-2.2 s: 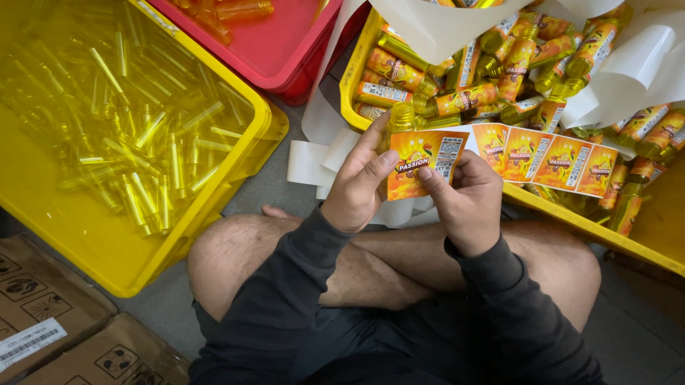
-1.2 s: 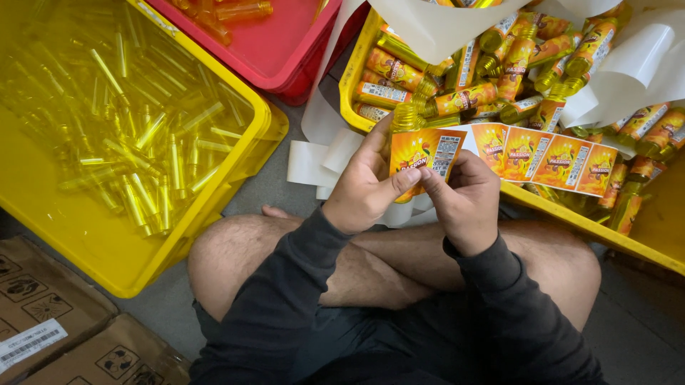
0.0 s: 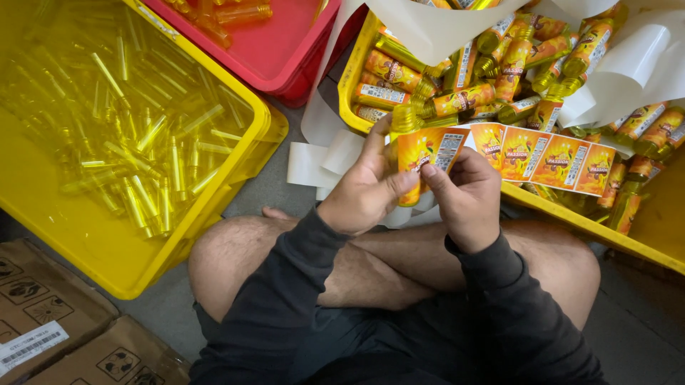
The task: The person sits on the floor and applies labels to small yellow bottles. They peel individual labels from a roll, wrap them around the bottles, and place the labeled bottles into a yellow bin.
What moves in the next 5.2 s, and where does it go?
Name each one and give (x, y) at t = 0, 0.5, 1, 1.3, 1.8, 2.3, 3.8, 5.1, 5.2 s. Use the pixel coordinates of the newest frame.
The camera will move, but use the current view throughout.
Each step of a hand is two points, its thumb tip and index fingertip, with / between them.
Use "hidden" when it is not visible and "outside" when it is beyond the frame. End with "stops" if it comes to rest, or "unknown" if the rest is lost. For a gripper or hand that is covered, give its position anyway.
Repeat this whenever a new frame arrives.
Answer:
small yellow bottle: (407, 154) (404, 163) (424, 160) (424, 157) (385, 163) (418, 133) (543, 95) stops
orange Passion label: (427, 159) (419, 167) (424, 169) (425, 168) (394, 168) (424, 136) (543, 99) stops
white backing strip with orange labels: (503, 152) (503, 152) (503, 152) (503, 152) (503, 152) (503, 152) (455, 196) (456, 170) (454, 167)
orange Passion label: (486, 144) (486, 144) (486, 144) (486, 144) (486, 144) (486, 144) (461, 194) (460, 166) (461, 163)
left hand: (411, 179)/(401, 115) (411, 176)/(406, 118) (420, 176)/(423, 146) (416, 171)/(419, 145) (394, 162)/(400, 153) (405, 172)/(391, 109) (431, 197)/(431, 181) (422, 198)/(435, 164) (425, 196)/(435, 162)
right hand: (428, 169)/(432, 159) (444, 160)/(431, 175) (445, 157)/(429, 177) (447, 158)/(436, 182) (401, 181)/(415, 152) (448, 168)/(465, 141) (483, 165)/(472, 163) (476, 195)/(468, 178) (453, 213)/(461, 187)

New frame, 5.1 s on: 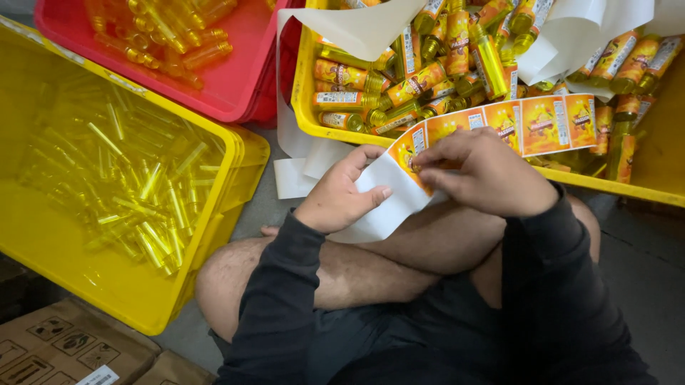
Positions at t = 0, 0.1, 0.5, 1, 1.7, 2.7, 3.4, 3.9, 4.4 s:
white backing strip with orange labels: (412, 158) (410, 157) (407, 161) (413, 168) (454, 154) stops
orange Passion label: (409, 155) (409, 152) (408, 155) (435, 153) (352, 138) (123, 17) (559, 113) (539, 324) (548, 383)
small yellow bottle: hidden hidden hidden hidden hidden hidden (216, 46) (370, 296) (442, 363)
left hand: (383, 194)/(388, 158) (385, 191)/(387, 157) (386, 194)/(389, 153) (380, 190)/(386, 153) (364, 185)/(327, 118) (234, 54)/(218, 56) (224, 62)/(201, 23) (365, 308)/(352, 262) outside/(429, 328)
right hand: (432, 179)/(421, 165) (414, 202)/(416, 175) (418, 193)/(418, 181) (458, 154)/(445, 155) (345, 197)/(354, 146) (141, 2)/(135, 6) (580, 131)/(565, 65) (559, 339)/(539, 315) outside/(549, 373)

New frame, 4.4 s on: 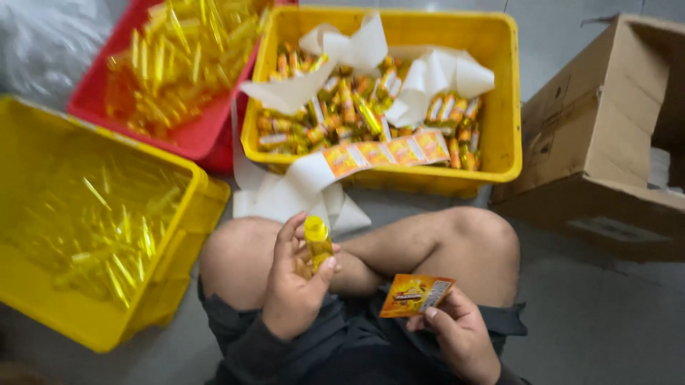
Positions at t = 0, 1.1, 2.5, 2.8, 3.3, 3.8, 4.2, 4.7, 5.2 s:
orange Passion label: (416, 296) (393, 123) (385, 130) (384, 131) (384, 131) (384, 125) (388, 130) (385, 141) (378, 138)
small yellow bottle: (318, 244) (342, 126) (335, 129) (336, 128) (341, 125) (343, 126) (350, 131) (352, 128) (352, 117)
left hand: (333, 267)/(305, 216) (336, 138)/(336, 119) (331, 133)/(330, 114) (335, 131)/(332, 114) (338, 129)/(332, 113) (346, 134)/(341, 114) (344, 135)/(341, 117) (346, 128)/(342, 116) (343, 113)/(344, 106)
right hand: (431, 314)/(419, 293) (396, 118)/(397, 114) (387, 125)/(387, 122) (385, 127)/(385, 123) (385, 126)/(386, 122) (383, 120)/(385, 115) (388, 124)/(390, 124) (386, 131)/(387, 134) (373, 135)/(381, 133)

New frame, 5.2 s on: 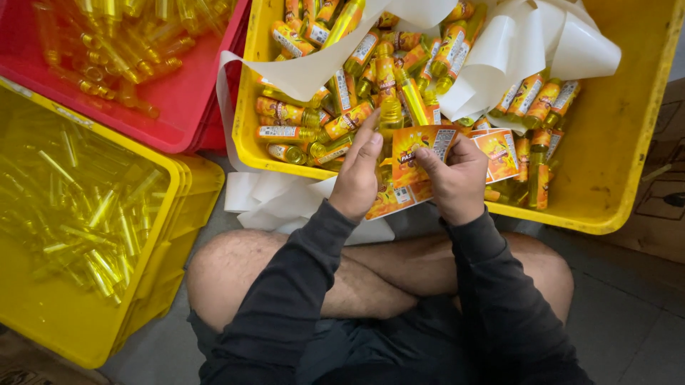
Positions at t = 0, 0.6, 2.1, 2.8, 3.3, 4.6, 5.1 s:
orange Passion label: (423, 154) (415, 155) (414, 155) (418, 160) (419, 156) (400, 154) (404, 155)
small yellow bottle: (390, 133) (394, 133) (399, 141) (403, 148) (404, 146) (378, 136) (379, 134)
left hand: (377, 135)/(376, 105) (374, 138)/(377, 106) (409, 173)/(396, 117) (420, 192)/(392, 125) (418, 192)/(392, 123) (389, 138)/(381, 113) (386, 136)/(376, 113)
right hand: (417, 151)/(428, 144) (412, 152)/(424, 145) (409, 155)/(419, 145) (439, 135)/(431, 153) (441, 135)/(430, 152) (419, 147)/(421, 173) (417, 153)/(422, 181)

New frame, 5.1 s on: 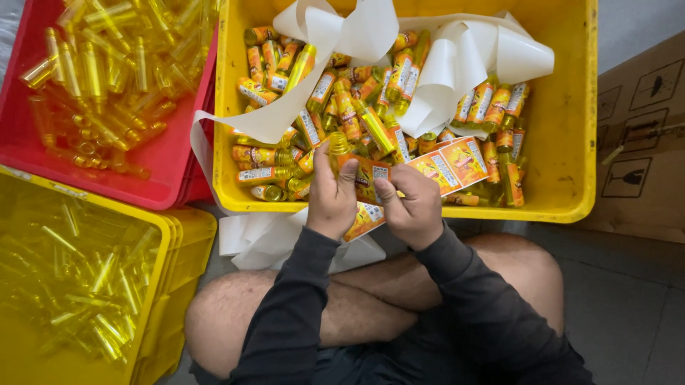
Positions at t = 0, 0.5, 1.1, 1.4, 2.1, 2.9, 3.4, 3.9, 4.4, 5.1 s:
orange Passion label: (366, 178) (363, 179) (362, 179) (364, 183) (374, 192) (378, 195) (378, 195) (376, 193) (375, 185) (362, 195)
small yellow bottle: (342, 163) (342, 162) (344, 162) (340, 163) (364, 185) (374, 189) (374, 190) (372, 187) (369, 182) (356, 193)
left hand: (347, 163)/(338, 144) (347, 161)/(333, 139) (351, 157)/(338, 134) (342, 165)/(341, 140) (371, 196)/(367, 156) (382, 210)/(373, 172) (383, 206)/(374, 170) (376, 207)/(369, 171) (369, 200)/(363, 167) (367, 193)/(362, 181)
right hand: (375, 174)/(386, 198) (371, 181)/(377, 201) (373, 188)/(374, 197) (383, 177)/(383, 190) (395, 165)/(394, 187) (397, 167)/(397, 192) (391, 166)/(393, 192) (387, 167)/(382, 188) (383, 175)/(386, 177) (360, 202)/(378, 170)

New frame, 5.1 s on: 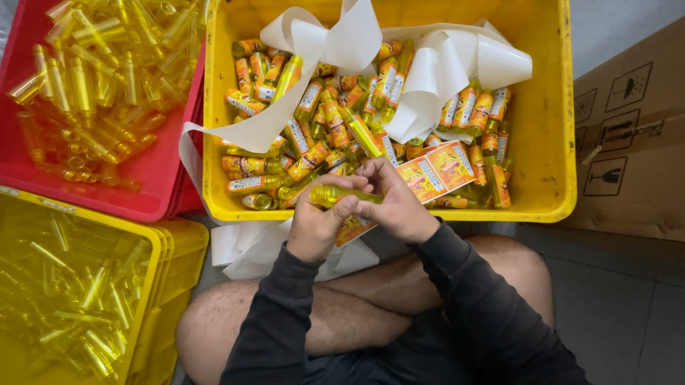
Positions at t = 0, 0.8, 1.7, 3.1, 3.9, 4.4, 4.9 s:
white backing strip with orange labels: (417, 180) (417, 180) (387, 198) (379, 181) (382, 194) (425, 185) (425, 185)
orange Passion label: (351, 199) (339, 204) (429, 127) (430, 118) (430, 118) (430, 118) hidden
small yellow bottle: (346, 198) (332, 202) (423, 124) (428, 115) (428, 115) (428, 115) hidden
orange Passion label: (352, 228) (352, 228) (352, 228) (373, 187) (493, 131) (275, 217) (28, 211)
left hand: (356, 198)/(351, 186) (336, 197)/(320, 185) (355, 201)/(348, 179) (359, 212)/(367, 177) (346, 222)/(339, 190) (324, 223)/(299, 162) (117, 225)/(94, 195)
right hand: (350, 207)/(367, 175) (353, 208)/(345, 173) (401, 153)/(412, 130) (375, 208)/(376, 198) (530, 143)/(511, 133) (332, 219)/(351, 155) (143, 168)/(133, 169)

